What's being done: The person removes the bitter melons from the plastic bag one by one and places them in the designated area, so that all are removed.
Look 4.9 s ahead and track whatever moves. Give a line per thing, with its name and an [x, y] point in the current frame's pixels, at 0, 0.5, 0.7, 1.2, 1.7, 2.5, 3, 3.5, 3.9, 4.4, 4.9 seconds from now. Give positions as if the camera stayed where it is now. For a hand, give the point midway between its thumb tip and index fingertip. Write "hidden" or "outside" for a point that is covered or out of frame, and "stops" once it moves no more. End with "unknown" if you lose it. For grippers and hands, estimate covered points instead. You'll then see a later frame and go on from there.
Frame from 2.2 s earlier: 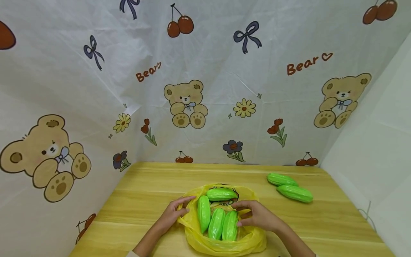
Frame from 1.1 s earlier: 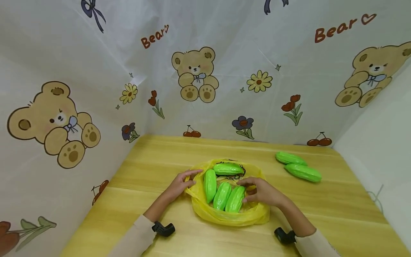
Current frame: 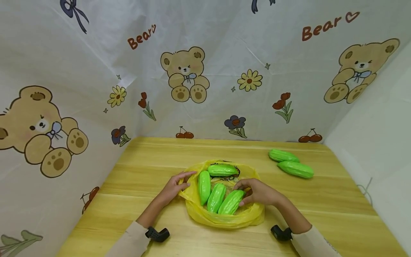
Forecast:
green bitter melon: [231, 202] [233, 201] [234, 200] [235, 198] [237, 194] [246, 186] [255, 184] [270, 182] [280, 185] [290, 186] [297, 187]
right hand: [239, 198] [240, 198] [241, 198] [244, 195] [245, 192] [253, 185] [265, 184] [280, 182] [292, 185] [302, 187] [309, 189]

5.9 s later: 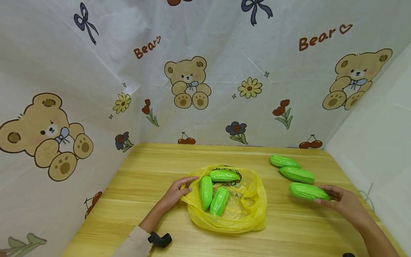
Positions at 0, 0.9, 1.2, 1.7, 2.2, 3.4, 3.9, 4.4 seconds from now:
right hand: [321, 195] [320, 193] [320, 193] [319, 192] [319, 192] [326, 189] [311, 184] [293, 184]

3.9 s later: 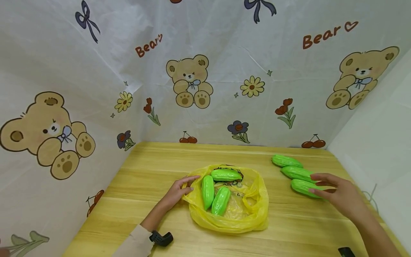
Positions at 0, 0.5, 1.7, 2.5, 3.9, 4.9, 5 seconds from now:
right hand: [314, 184] [295, 184] [261, 187] [241, 189] [228, 192] [227, 196] [228, 196]

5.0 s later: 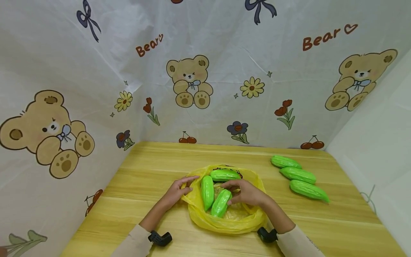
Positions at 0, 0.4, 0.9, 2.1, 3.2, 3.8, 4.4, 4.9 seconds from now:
green bitter melon: [221, 203] [222, 204] [221, 205] [223, 204] [228, 195] [232, 186] [238, 181] [254, 184]
right hand: [227, 196] [228, 199] [228, 200] [231, 202] [236, 191] [241, 186] [249, 181] [266, 184]

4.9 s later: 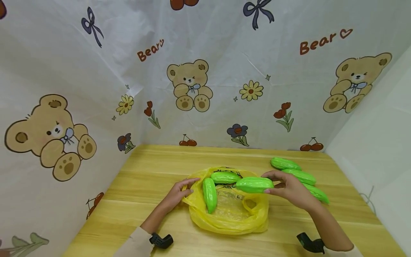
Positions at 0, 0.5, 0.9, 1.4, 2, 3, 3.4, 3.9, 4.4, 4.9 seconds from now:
green bitter melon: [254, 185] [271, 189] [284, 195] [294, 198] [304, 204] [311, 210] [310, 208] stops
right hand: [266, 185] [282, 188] [296, 194] [307, 199] [317, 205] [322, 210] [322, 210] [322, 208] [319, 204] [296, 191]

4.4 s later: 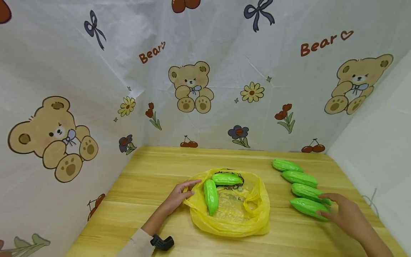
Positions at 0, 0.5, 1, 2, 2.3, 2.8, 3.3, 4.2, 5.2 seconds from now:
right hand: [321, 206] [297, 192] [269, 186] [242, 180] [238, 179] [234, 178] [233, 180] [232, 181] [240, 182]

